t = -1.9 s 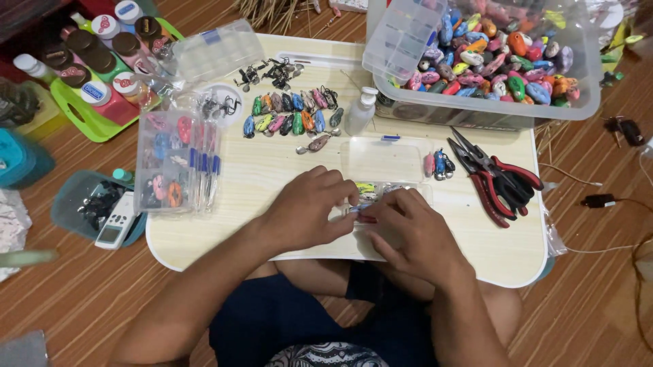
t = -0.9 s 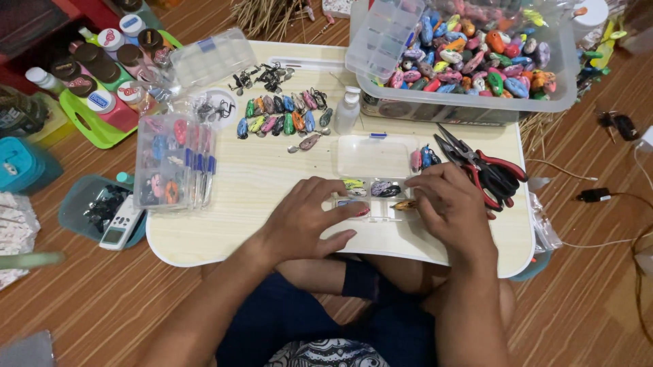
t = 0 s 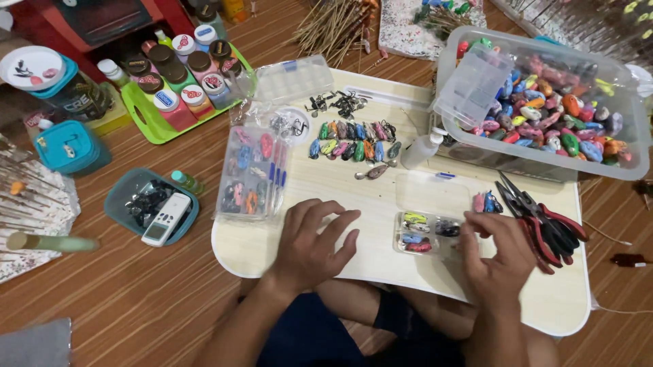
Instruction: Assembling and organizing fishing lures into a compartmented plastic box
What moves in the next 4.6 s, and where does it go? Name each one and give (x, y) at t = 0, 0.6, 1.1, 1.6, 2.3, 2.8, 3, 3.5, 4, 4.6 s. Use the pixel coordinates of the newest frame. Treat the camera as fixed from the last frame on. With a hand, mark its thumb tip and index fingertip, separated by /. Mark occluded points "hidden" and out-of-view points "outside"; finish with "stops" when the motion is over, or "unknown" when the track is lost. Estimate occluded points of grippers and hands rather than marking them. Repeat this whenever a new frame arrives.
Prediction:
plastic-wrapped lure box with pink, blue and orange lures: (248, 171) (248, 171) (248, 171) (248, 171) (270, 162) (375, 194) (375, 195) stops
left hand: (353, 228)/(355, 211) (369, 228)/(347, 184) (374, 233)/(347, 183) (358, 214)/(350, 183) (277, 198)/(215, 148) (364, 223)/(338, 157) (360, 223)/(339, 160) stops
right hand: (464, 227)/(471, 215) (428, 219)/(429, 212) (427, 220)/(429, 211) (425, 219)/(429, 209) (432, 219)/(434, 211) (427, 222)/(447, 207) stops

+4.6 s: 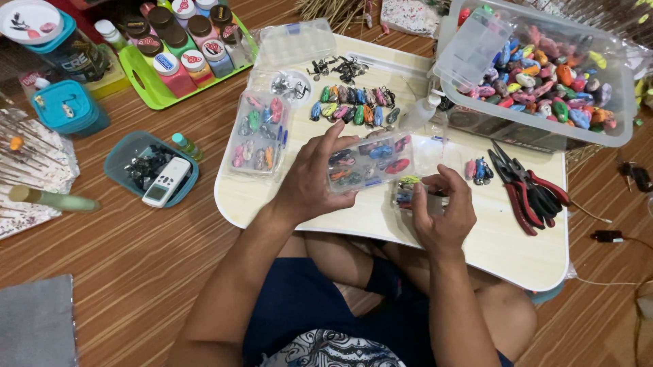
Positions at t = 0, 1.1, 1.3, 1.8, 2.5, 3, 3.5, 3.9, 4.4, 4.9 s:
plastic-wrapped lure box with pink, blue and orange lures: (369, 161) (389, 185) (404, 178) stops
plastic-wrapped lure box with green and pink lures: (259, 133) (259, 133) (259, 133) (317, 122) (360, 128) (358, 130) (356, 132) stops
left hand: (354, 187)/(341, 123) (369, 207)/(366, 145) (333, 160)/(280, 108) (316, 158)/(264, 90) (342, 159)/(327, 88) stops
right hand: (420, 183)/(441, 167) (416, 190)/(475, 161) (437, 188)/(495, 167) (451, 186)/(505, 165) (450, 185)/(501, 164) (450, 183)/(500, 163) (450, 183)/(496, 162) stops

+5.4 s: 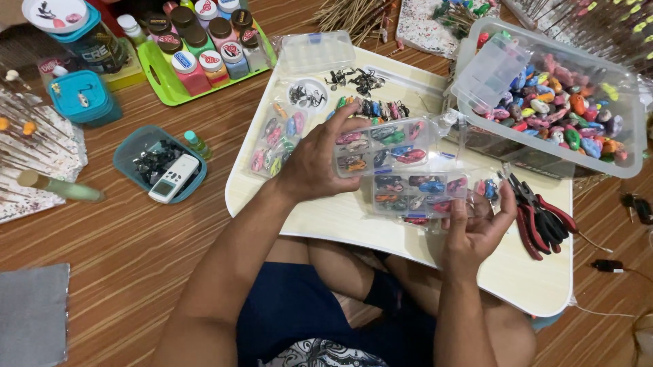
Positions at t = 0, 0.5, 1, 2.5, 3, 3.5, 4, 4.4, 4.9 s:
plastic-wrapped lure box with pink, blue and orange lures: (418, 194) (419, 193) (421, 193) (418, 195) (446, 207) (441, 194) (426, 186) stops
plastic-wrapped lure box with green and pink lures: (381, 147) (382, 146) (384, 146) (390, 141) (400, 150) (420, 171) (411, 163) (413, 163) (420, 163)
left hand: (356, 171)/(354, 104) (356, 172)/(355, 105) (359, 173)/(353, 103) (376, 170)/(375, 135) (379, 178)/(376, 132) (393, 209)/(411, 194) (397, 218)/(406, 178) (386, 215)/(406, 175) (388, 215)/(409, 173)
right hand: (464, 203)/(508, 187) (464, 202)/(510, 187) (464, 204)/(509, 187) (464, 204)/(508, 187) (493, 216)/(530, 198) (476, 201)/(520, 184) (457, 188)/(496, 167) (450, 185)/(491, 163) (473, 210)/(507, 183)

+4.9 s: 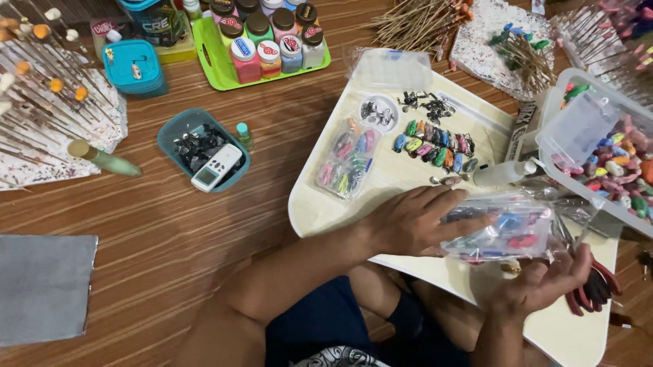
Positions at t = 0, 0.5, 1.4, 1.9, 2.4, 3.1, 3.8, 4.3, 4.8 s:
plastic-wrapped lure box with pink, blue and orange lures: (498, 230) (499, 230) (510, 228) (465, 184) (364, 155) (373, 152) stops
brown frog lure with spinner blade: (451, 180) (451, 180) (451, 180) (451, 180) (451, 180) (451, 180) (453, 180) (483, 197) (539, 249)
left hand: (443, 250)/(489, 219) (450, 246)/(493, 221) (472, 238)/(498, 212) (433, 209)/(449, 176) (366, 185)/(354, 149) (456, 203)/(469, 171) (458, 187)/(463, 175) (481, 207)/(488, 193) (546, 262)/(551, 246)
right hand: (546, 268)/(582, 244) (541, 265)/(586, 253) (541, 264)/(582, 255) (532, 265)/(576, 254) (546, 265)/(589, 260) (568, 280)/(589, 263) (553, 269)/(579, 254) (538, 267)/(564, 256) (534, 263)/(547, 253)

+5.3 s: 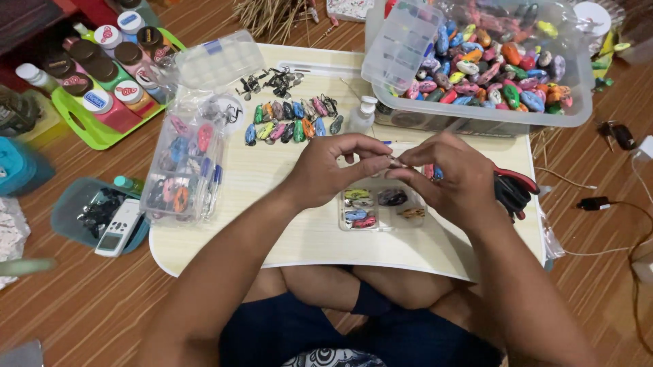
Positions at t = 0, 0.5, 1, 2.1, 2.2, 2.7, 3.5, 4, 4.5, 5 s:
brown frog lure with spinner blade: (396, 163) (397, 156) (400, 163) (410, 173) (408, 175) (403, 177) (355, 194) (353, 194) (361, 193) (361, 193)
neon yellow frog lure: (356, 194) (356, 194) (356, 194) hidden hidden hidden (322, 121) (316, 118) (313, 84) (314, 73)
left hand: (385, 167)/(387, 153) (377, 159)/(384, 149) (358, 191)/(361, 187) (353, 203)/(364, 196) (354, 201)/(366, 196) (368, 190)/(373, 186) (339, 111)/(328, 101) (336, 108)/(325, 102) (316, 94)/(315, 77) (317, 81)/(319, 69)
right hand: (392, 167)/(403, 157) (390, 163)/(394, 143) (404, 168)/(399, 154) (414, 168)/(409, 163) (413, 170)/(410, 164) (407, 177)/(405, 171) (370, 199)/(365, 200) (372, 201)/(365, 198) (430, 148)/(415, 146) (431, 143)/(419, 137)

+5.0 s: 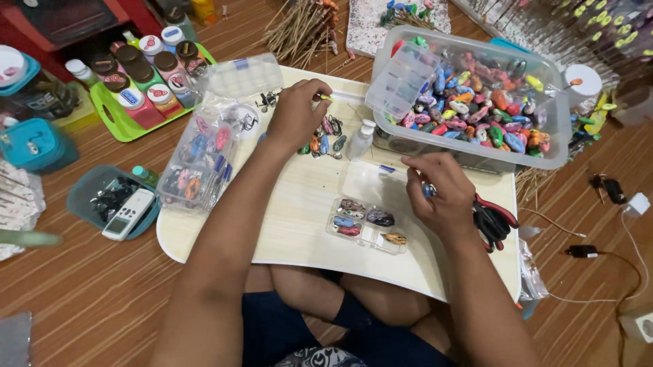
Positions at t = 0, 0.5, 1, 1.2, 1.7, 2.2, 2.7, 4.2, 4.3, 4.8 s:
gray-green frog lure: (339, 144) (340, 142) (337, 138) (335, 118) (386, 197) (401, 224) (401, 216) stops
left hand: (326, 105)/(329, 95) (342, 150)/(346, 132) (335, 143)/(338, 132) (332, 127)/(327, 111) (381, 199)/(377, 186) (378, 251)/(394, 202) (380, 247)/(392, 203) (394, 219)/(397, 183) (392, 201)/(395, 171) (363, 141)/(360, 113)
right hand: (413, 167)/(403, 160) (420, 163)/(413, 154) (421, 160)/(416, 151) (411, 168)/(410, 155) (396, 204)/(398, 198) (413, 233)/(413, 226) (414, 217)/(412, 215) (475, 155)/(475, 144) (484, 153)/(483, 144) (519, 149)/(518, 139)

